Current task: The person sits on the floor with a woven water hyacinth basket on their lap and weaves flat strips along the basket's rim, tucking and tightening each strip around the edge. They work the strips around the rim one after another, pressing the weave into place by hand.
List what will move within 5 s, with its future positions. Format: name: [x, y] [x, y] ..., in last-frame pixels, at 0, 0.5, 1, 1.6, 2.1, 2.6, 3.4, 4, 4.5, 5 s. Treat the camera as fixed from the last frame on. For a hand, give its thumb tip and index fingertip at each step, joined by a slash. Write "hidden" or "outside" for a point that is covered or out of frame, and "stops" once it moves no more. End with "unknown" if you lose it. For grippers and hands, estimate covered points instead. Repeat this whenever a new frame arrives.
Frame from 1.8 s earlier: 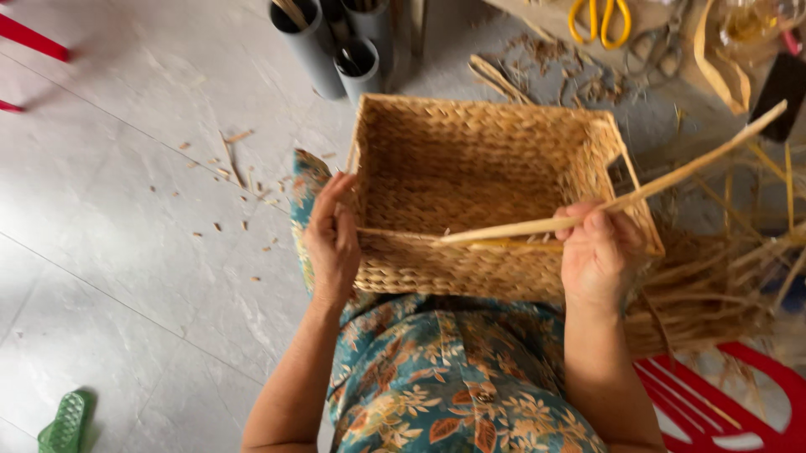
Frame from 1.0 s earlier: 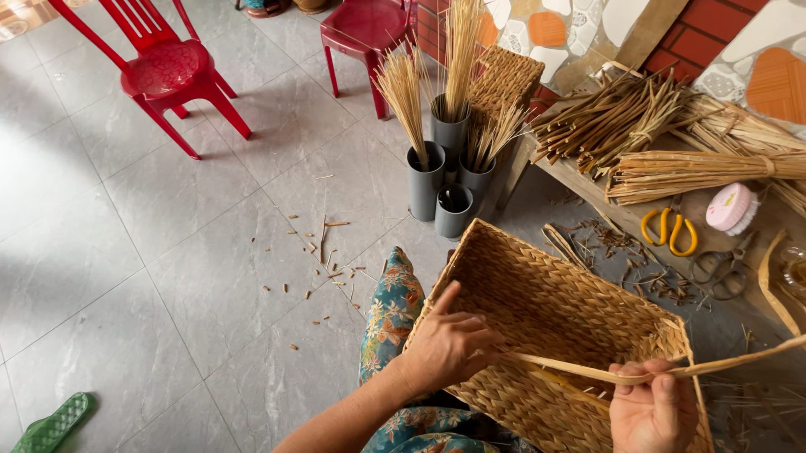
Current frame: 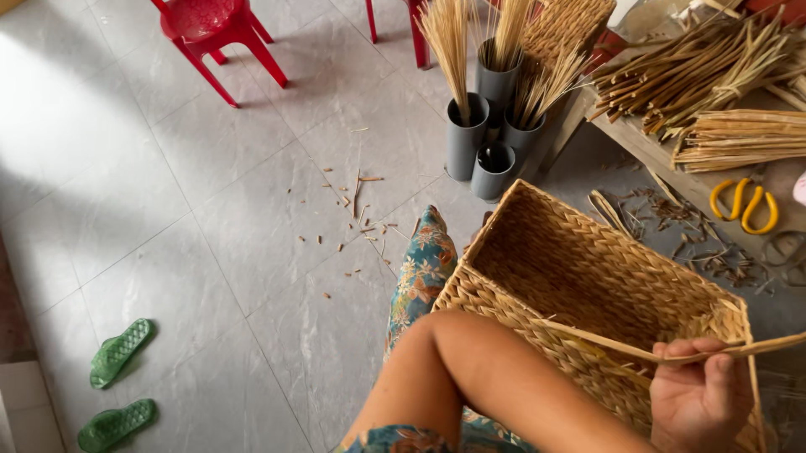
woven water hyacinth basket: [598, 315] [598, 315] [598, 315] [588, 297] [585, 299] [587, 300] [585, 305] [589, 303] stops
flat water hyacinth strip: [680, 359] [669, 358] [696, 368] [708, 393] [556, 244] [632, 268] [609, 273] [577, 281] [582, 288] outside
right hand: [723, 355]/[700, 350] [711, 351]/[690, 345] [736, 378]/[726, 375] [676, 383]/[658, 373] unknown

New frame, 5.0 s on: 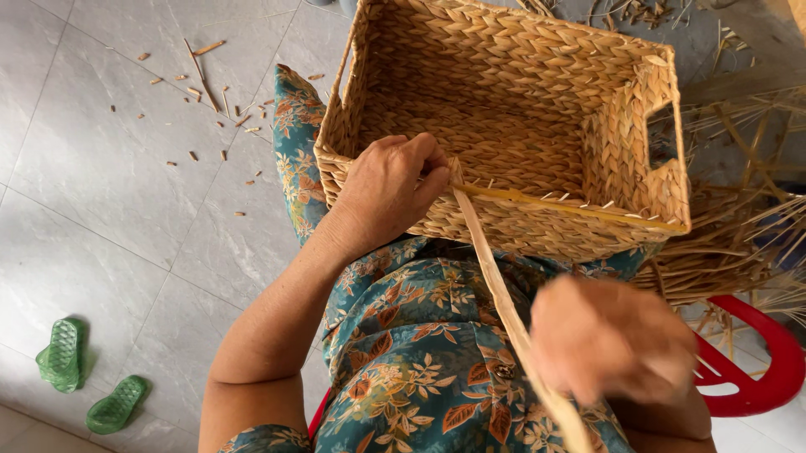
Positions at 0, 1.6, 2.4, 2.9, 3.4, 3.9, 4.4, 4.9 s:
flat water hyacinth strip: [514, 321] [534, 71] [512, 83] [481, 124] [512, 314] [626, 266] [594, 74] [530, 73]
left hand: [443, 170]/[432, 169] [453, 187]/[450, 173] [454, 187]/[445, 166] [456, 175]/[447, 172] [455, 171]/[444, 170] [455, 180]/[455, 172] [463, 188]/[463, 176] [465, 175]/[470, 171]

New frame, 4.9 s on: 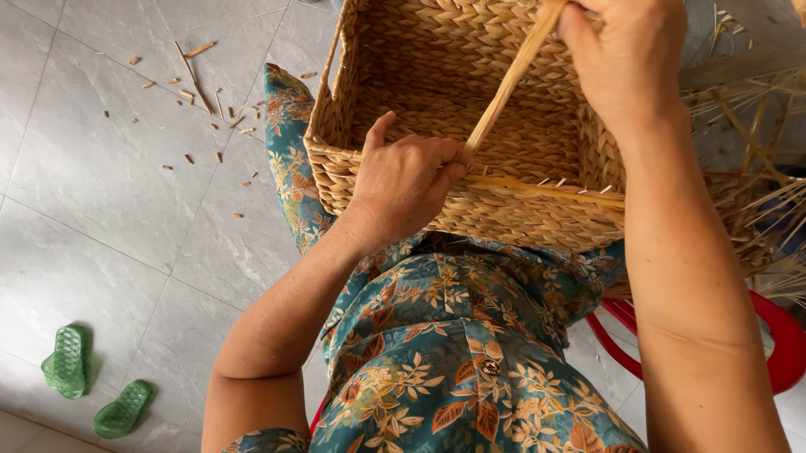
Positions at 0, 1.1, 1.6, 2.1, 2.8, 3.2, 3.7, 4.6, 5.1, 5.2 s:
flat water hyacinth strip: [523, 60] [486, 112] [476, 147] [468, 302] [618, 233] [514, 58] [514, 85] [476, 139] [474, 147] [475, 269]
left hand: [460, 167]/[466, 163] [458, 174]/[452, 169] [458, 162]/[447, 164] [464, 159]/[449, 162] [450, 181]/[467, 174] [474, 180]/[468, 168] [466, 186]/[459, 167] [462, 187]/[456, 164] [464, 169]/[454, 163] [465, 170]/[452, 166]

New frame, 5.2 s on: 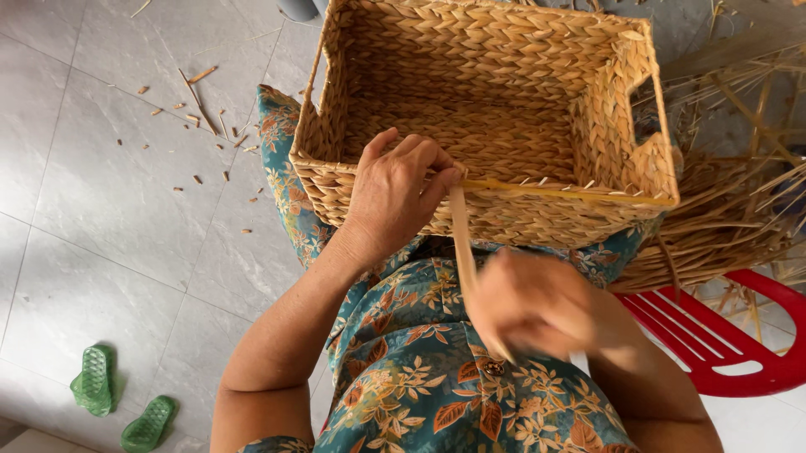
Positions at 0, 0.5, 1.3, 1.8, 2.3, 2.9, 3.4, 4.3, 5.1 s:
flat water hyacinth strip: [469, 271] [471, 292] [548, 64] [504, 77] [487, 117] [474, 148] [463, 147] [552, 289] [510, 91]
left hand: [455, 173]/[442, 170] [453, 173]/[441, 166] [469, 170]/[464, 167] [466, 173]/[463, 165] [468, 192]/[455, 177] [463, 186]/[453, 168] [448, 166]/[441, 169] [460, 183]/[465, 173] [469, 185]/[464, 168]
right hand: [487, 315]/[488, 307] [464, 245]/[456, 236] [513, 93]/[509, 83] [529, 37]/[517, 37] [494, 85]/[480, 92] [476, 129]/[466, 133] [475, 222]/[481, 213] [510, 270]/[502, 260] [530, 45]/[529, 43]

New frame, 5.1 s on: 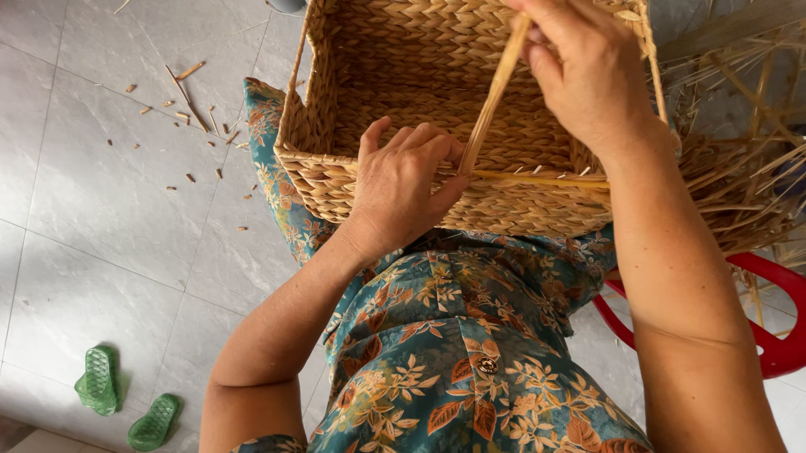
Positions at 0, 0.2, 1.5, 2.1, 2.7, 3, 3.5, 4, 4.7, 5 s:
flat water hyacinth strip: [501, 78] [505, 96] [483, 129] [476, 132] [499, 239] [559, 241] [511, 84] [499, 115] [485, 138] [487, 137]
left hand: [462, 177]/[457, 158] [464, 180]/[459, 163] [467, 166]/[453, 162] [464, 164]/[448, 164] [462, 171]/[447, 165] [461, 187]/[472, 172] [473, 169]/[466, 161] stops
right hand: [521, 29]/[520, 27] [512, 58]/[501, 62] [474, 202]/[481, 180] [463, 197]/[470, 194] [487, 224]/[477, 215] [541, 236]/[527, 230] [518, 64]/[541, 11] [502, 83]/[488, 88] [471, 114]/[460, 122] [499, 141]/[492, 111]

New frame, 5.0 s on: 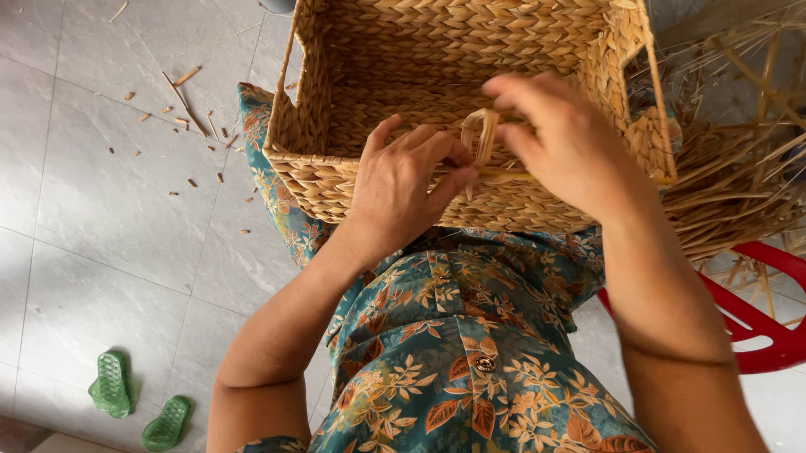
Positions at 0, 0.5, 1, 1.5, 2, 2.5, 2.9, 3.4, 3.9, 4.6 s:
woven water hyacinth basket: [469, 102] [471, 102] [460, 98] [437, 105] [448, 109] [466, 106] [468, 110] [468, 109] [469, 106] [468, 102]
flat water hyacinth strip: [482, 133] [474, 200] [427, 256] [399, 206] [455, 194] [505, 81] [500, 139] [487, 149] [493, 148] [489, 245]
left hand: [472, 178]/[457, 162] [473, 162]/[452, 167] [448, 163]/[431, 161] [405, 154]/[395, 148] [422, 170]/[440, 159] [468, 171]/[461, 156] [479, 189]/[468, 169] [472, 193]/[466, 160] [475, 175]/[465, 167] [483, 168]/[462, 163]
right hand: [495, 137]/[487, 107] [494, 237]/[500, 231] [448, 249]/[445, 225] [412, 215]/[417, 200] [466, 212]/[464, 207] [520, 59]/[529, 15] [502, 121]/[487, 115] [479, 139]/[468, 130] [510, 161]/[521, 139] [521, 235]/[507, 224]

